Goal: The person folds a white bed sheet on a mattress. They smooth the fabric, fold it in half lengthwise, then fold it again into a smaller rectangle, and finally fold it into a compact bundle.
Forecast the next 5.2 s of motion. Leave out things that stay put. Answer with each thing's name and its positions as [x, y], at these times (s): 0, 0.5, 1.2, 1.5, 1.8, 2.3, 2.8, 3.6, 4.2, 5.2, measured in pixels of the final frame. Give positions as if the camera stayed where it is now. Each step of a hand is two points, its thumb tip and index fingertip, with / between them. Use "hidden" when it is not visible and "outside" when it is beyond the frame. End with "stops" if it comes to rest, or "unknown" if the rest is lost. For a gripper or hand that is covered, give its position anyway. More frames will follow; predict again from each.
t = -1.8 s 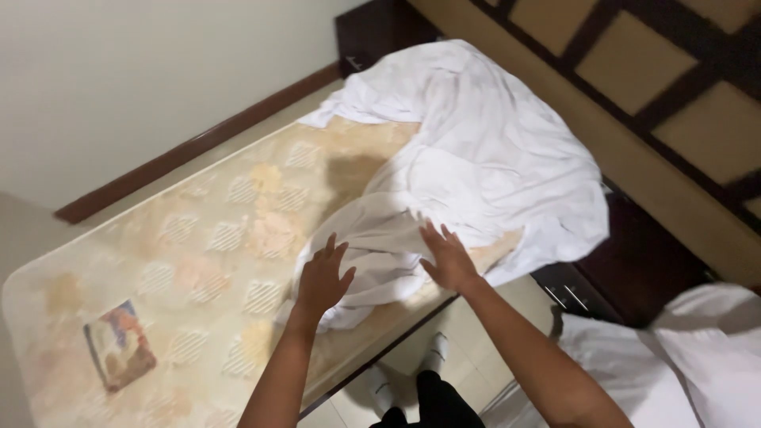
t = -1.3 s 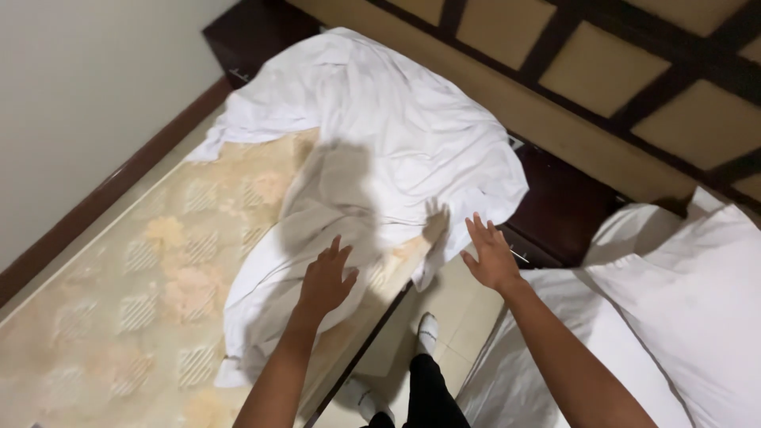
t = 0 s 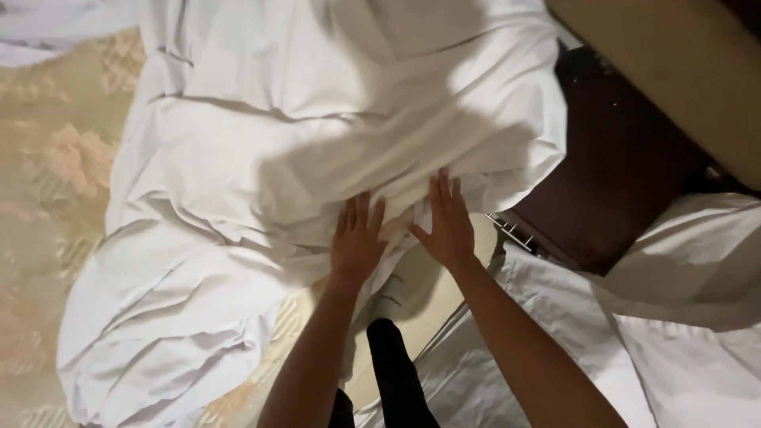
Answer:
white bed sheet: [333, 131] [325, 148] [316, 164] [301, 191] [277, 217] [245, 216] [249, 215] [234, 201] [195, 190] [146, 208]
left hand: [386, 242]/[381, 198] [392, 234]/[385, 191] [383, 289]/[398, 270] [328, 334]/[346, 310] [246, 371]/[273, 345] [224, 415]/[231, 393] [241, 360]/[251, 325] [195, 320]/[162, 294] [114, 313]/[105, 282] outside
right hand: [408, 224]/[435, 176] [438, 207]/[434, 179] [381, 315]/[378, 298] [338, 369]/[333, 352] [321, 370]/[324, 329] [256, 360]/[240, 343] [293, 378]/[276, 355] [223, 329]/[202, 295] [195, 309]/[164, 238] [30, 345]/outside

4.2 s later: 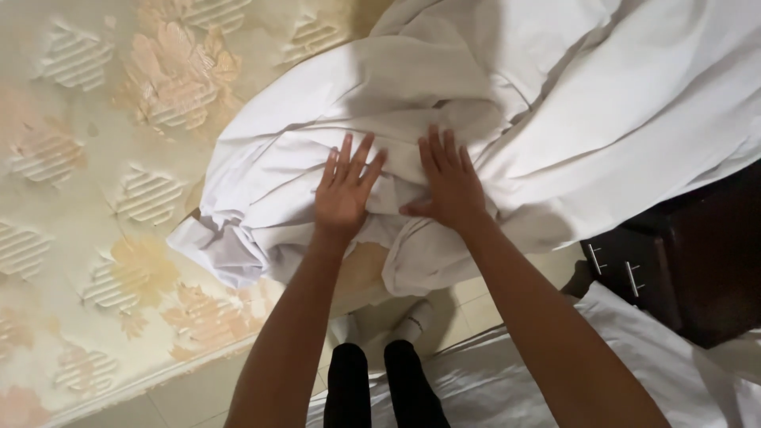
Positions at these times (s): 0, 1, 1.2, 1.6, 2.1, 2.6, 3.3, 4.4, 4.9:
white bed sheet: [499, 113] [481, 107] [442, 108] [389, 122] [456, 123] [503, 152] [521, 167] [530, 212] [523, 221]
left hand: [362, 180]/[382, 149] [207, 168]/[211, 130] [124, 188]/[114, 146] [152, 215]/[103, 173] [375, 265]/[377, 229] [487, 256]/[476, 222] [479, 268]/[473, 242] [454, 277]/[450, 243] [446, 278]/[449, 250]
right hand: [404, 213]/[425, 137] [275, 166]/[262, 112] [196, 177]/[167, 127] [182, 213]/[178, 154] [429, 225]/[452, 182] [551, 242]/[582, 201] [537, 250]/[566, 219] [527, 271]/[555, 245] [523, 278]/[546, 255]

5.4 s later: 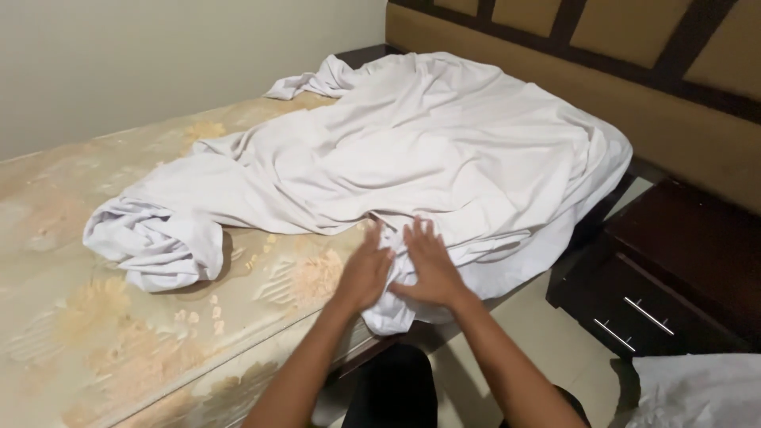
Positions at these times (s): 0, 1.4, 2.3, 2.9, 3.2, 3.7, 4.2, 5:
white bed sheet: [404, 166] [430, 172] [426, 172] [405, 176] [404, 172] [411, 161] [415, 157] [422, 165]
left hand: [392, 254]/[391, 250] [422, 321]/[427, 291] [396, 286]/[416, 271] [345, 315]/[357, 293] [351, 281]/[351, 264] [373, 255]/[366, 226] [402, 251]/[390, 226] [394, 253]/[390, 239]
right hand: [393, 286]/[406, 224] [440, 320]/[432, 280] [441, 339]/[446, 287] [408, 300]/[399, 258] [380, 291]/[392, 242] [429, 209]/[425, 193] [428, 207]/[426, 182] [416, 215]/[410, 185]

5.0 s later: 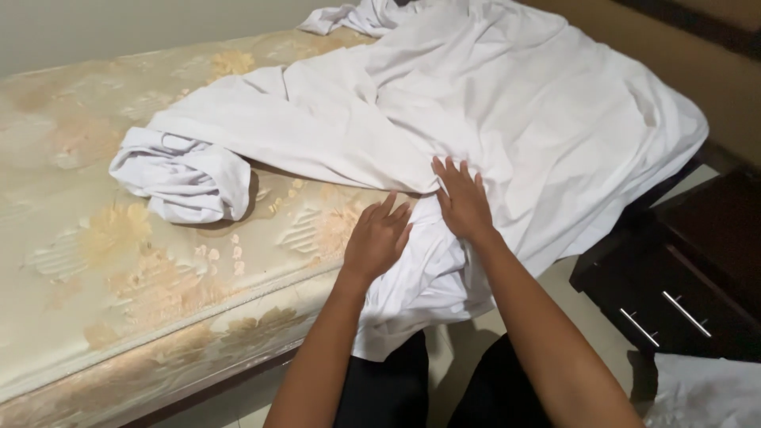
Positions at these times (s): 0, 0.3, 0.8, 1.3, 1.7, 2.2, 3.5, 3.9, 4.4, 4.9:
white bed sheet: [452, 137] [457, 134] [455, 136] [461, 146] [465, 146] [473, 153] [469, 155] [464, 154] [464, 154] [441, 161]
left hand: [410, 227]/[408, 213] [384, 245]/[381, 235] [391, 258]/[387, 239] [388, 264]/[397, 231] [386, 258]/[383, 219] [371, 240]/[379, 209] [303, 279]/[314, 253] [318, 292]/[335, 263] [308, 259]/[320, 230] [209, 301]/[221, 257]
right hand: [438, 191]/[436, 158] [447, 194]/[444, 162] [445, 195]/[460, 167] [391, 264]/[419, 228] [404, 268]/[414, 237] [372, 286]/[374, 253] [333, 279]/[354, 234] [361, 249]/[349, 231] [341, 275]/[325, 238] [370, 229]/[355, 207]

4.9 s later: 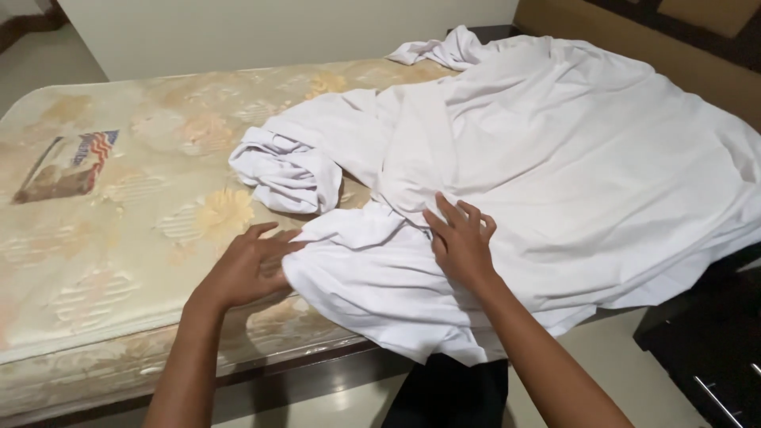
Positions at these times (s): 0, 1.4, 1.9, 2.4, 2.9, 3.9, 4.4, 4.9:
white bed sheet: [517, 184] [446, 196] [439, 194] [418, 196] [424, 202] [455, 197] stops
left hand: [290, 277]/[305, 241] [240, 269]/[211, 239] [149, 248]/[145, 246] [212, 269]/[191, 232] [200, 255]/[197, 246] [394, 290]/[409, 267] [378, 301]/[380, 264] [493, 295]/[506, 252]
right hand: [436, 239]/[425, 216] [322, 267]/[314, 219] [318, 266]/[320, 217] [316, 265]/[318, 226] [307, 256]/[302, 251] [462, 286]/[467, 240] [416, 290]/[402, 257] [524, 291]/[534, 243]

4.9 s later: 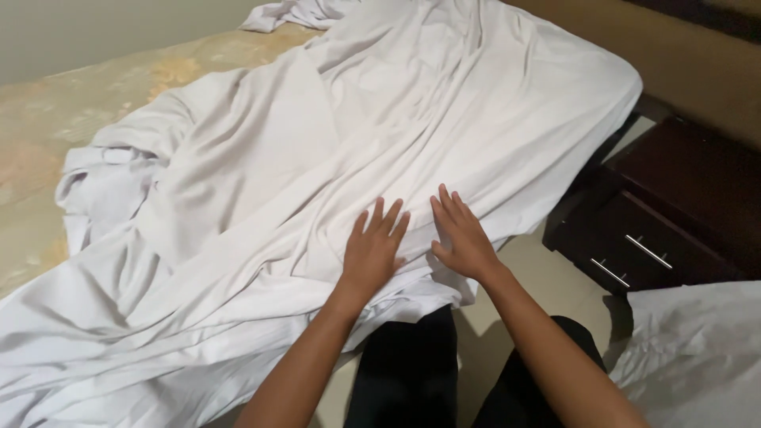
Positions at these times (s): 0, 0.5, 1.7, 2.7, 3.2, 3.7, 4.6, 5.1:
white bed sheet: [345, 172] [347, 166] [369, 164] [398, 147] [388, 153] [398, 153] [385, 161] [377, 170]
left hand: [407, 263]/[407, 216] [376, 251]/[394, 233] [462, 234]/[466, 216] [480, 230]/[493, 212] [467, 220]/[482, 200] [524, 270]/[531, 239] [487, 279]/[492, 238] [464, 270]/[475, 250]
right hand: [435, 247]/[432, 198] [426, 229]/[408, 200] [497, 264]/[513, 225] [504, 269]/[535, 219] [486, 259]/[487, 225] [538, 264]/[535, 242] [518, 271]/[527, 243] [489, 271]/[500, 237]

